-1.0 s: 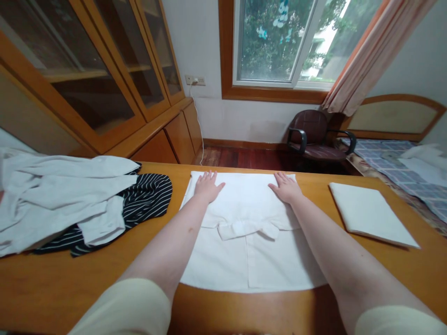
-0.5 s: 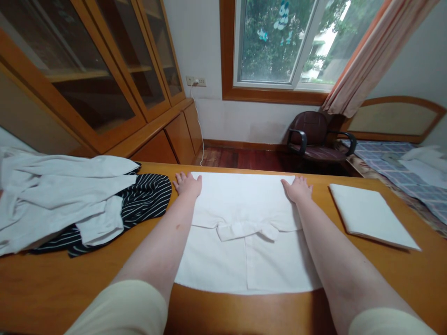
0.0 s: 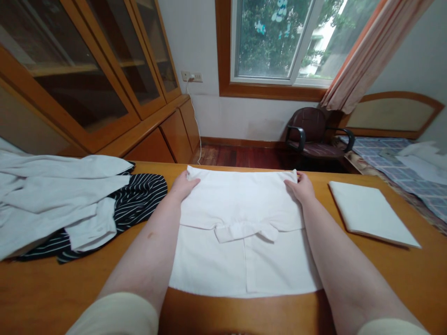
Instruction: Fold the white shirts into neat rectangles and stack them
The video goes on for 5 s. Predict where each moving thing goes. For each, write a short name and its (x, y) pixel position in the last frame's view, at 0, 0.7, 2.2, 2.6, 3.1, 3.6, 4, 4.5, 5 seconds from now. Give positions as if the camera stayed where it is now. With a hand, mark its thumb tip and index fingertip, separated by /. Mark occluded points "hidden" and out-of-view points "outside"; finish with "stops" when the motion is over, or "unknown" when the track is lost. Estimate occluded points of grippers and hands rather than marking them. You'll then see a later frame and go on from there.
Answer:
white shirt: (244, 231) (246, 212) (249, 211) (247, 215) (247, 220) stops
left hand: (198, 181)/(192, 174) (196, 174)/(192, 166) (189, 199)/(187, 199) (187, 203)/(187, 202) (182, 217)/(188, 209) (177, 223)/(187, 209) (177, 215)/(177, 196) (229, 240)/(231, 210) (237, 211)/(235, 193)

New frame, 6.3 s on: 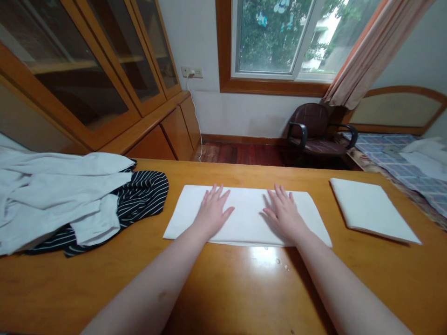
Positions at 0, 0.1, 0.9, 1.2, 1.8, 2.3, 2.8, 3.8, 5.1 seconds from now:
white shirt: (247, 216) (247, 216) (247, 216) (247, 216) (247, 216) (247, 216) (250, 218) (269, 218) (261, 228)
left hand: (231, 206)/(228, 191) (238, 216)/(236, 196) (223, 204)/(219, 190) (243, 218)/(243, 200) (196, 212)/(192, 197) (189, 211)/(181, 202) (190, 223)/(186, 212) (216, 226)/(225, 201) (236, 220)/(237, 208)
right hand: (264, 208)/(268, 191) (256, 213)/(259, 195) (263, 208)/(270, 192) (253, 217)/(254, 200) (285, 218)/(294, 202) (276, 222)/(281, 205) (236, 252)/(240, 222) (244, 221)/(239, 206) (255, 225)/(260, 225)

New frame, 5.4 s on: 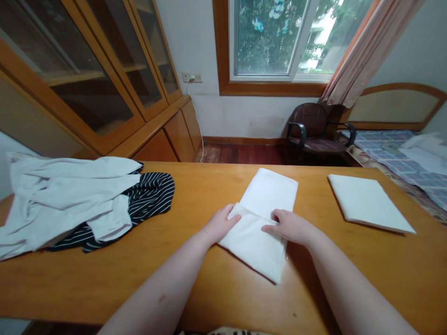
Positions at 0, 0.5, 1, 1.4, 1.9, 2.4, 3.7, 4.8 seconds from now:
white shirt: (261, 223) (256, 219) (256, 216) (257, 213) (256, 212) stops
left hand: (241, 217)/(241, 211) (234, 210)/(243, 216) (243, 221)/(246, 214) (240, 214)/(240, 209) (236, 207)/(236, 210) (237, 205)/(233, 198) (259, 239)/(256, 211) (256, 235)/(258, 216)
right hand: (264, 226)/(273, 224) (263, 226)/(271, 223) (268, 215)/(274, 216) (280, 203)/(282, 207) (275, 206)/(276, 209) (275, 203)/(275, 207) (274, 203)/(274, 199) (265, 216)/(261, 202)

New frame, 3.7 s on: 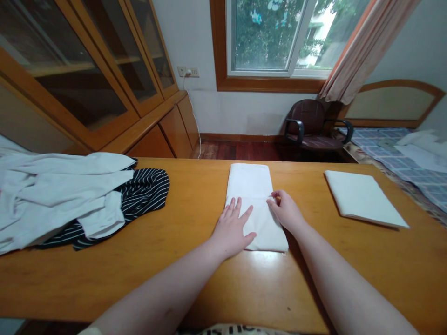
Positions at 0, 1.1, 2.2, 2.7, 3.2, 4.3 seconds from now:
white shirt: (253, 207) (254, 206) (251, 208) (251, 207) (252, 207) (261, 202)
left hand: (255, 235)/(251, 207) (251, 231)/(254, 212) (237, 249)/(238, 202) (236, 250)/(237, 201) (226, 250)/(232, 201) (235, 237)/(232, 232)
right hand: (270, 199)/(270, 195) (261, 212)/(257, 198) (279, 254)/(265, 206) (246, 252)/(246, 205) (278, 252)/(267, 203) (261, 209)/(270, 194)

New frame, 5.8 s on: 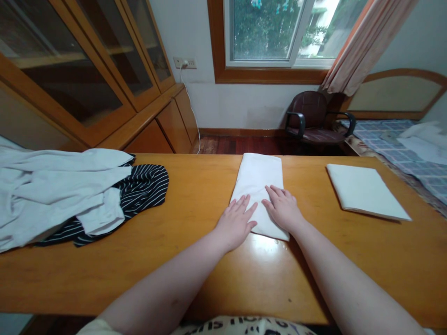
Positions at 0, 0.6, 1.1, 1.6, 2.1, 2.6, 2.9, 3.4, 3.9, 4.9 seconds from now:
white shirt: (259, 195) (254, 202) (254, 202) (254, 202) (254, 202) (254, 202) (254, 200) (252, 189) stops
left hand: (256, 224)/(257, 205) (247, 216)/(246, 198) (246, 215)/(245, 197) (235, 241)/(245, 205) (237, 230)/(245, 205) (228, 219)/(243, 203) (231, 216)/(241, 201) (229, 198)/(233, 197) (227, 192)/(230, 194) (234, 200)/(230, 193)
right hand: (264, 200)/(267, 187) (268, 199)/(260, 193) (269, 199)/(263, 192) (269, 199)/(263, 192) (270, 203)/(265, 190) (277, 203)/(267, 200) (278, 204)/(268, 199) (280, 208)/(270, 200) (272, 199)/(272, 204) (271, 194)/(275, 203)

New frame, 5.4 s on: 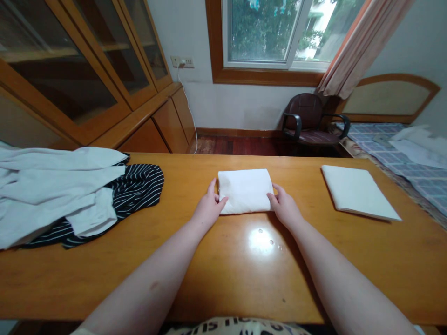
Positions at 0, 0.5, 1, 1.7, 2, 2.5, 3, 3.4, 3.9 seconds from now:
white shirt: (245, 192) (245, 195) (244, 200) (245, 204) (245, 204) (247, 214) (248, 216) (248, 215) (244, 217)
left hand: (226, 198)/(214, 179) (224, 194)/(220, 196) (221, 194)/(217, 200) (220, 188)/(219, 194) (224, 194)/(218, 202) (219, 194)/(218, 204) (247, 222)/(247, 201) (244, 218)/(233, 193) (227, 206)/(230, 193)
right hand: (269, 194)/(271, 186) (268, 195)/(270, 193) (268, 197)/(274, 206) (260, 206)/(258, 189) (255, 210)/(253, 194) (255, 209)/(253, 198) (250, 214)/(247, 195) (250, 210)/(257, 189) (259, 204)/(264, 209)

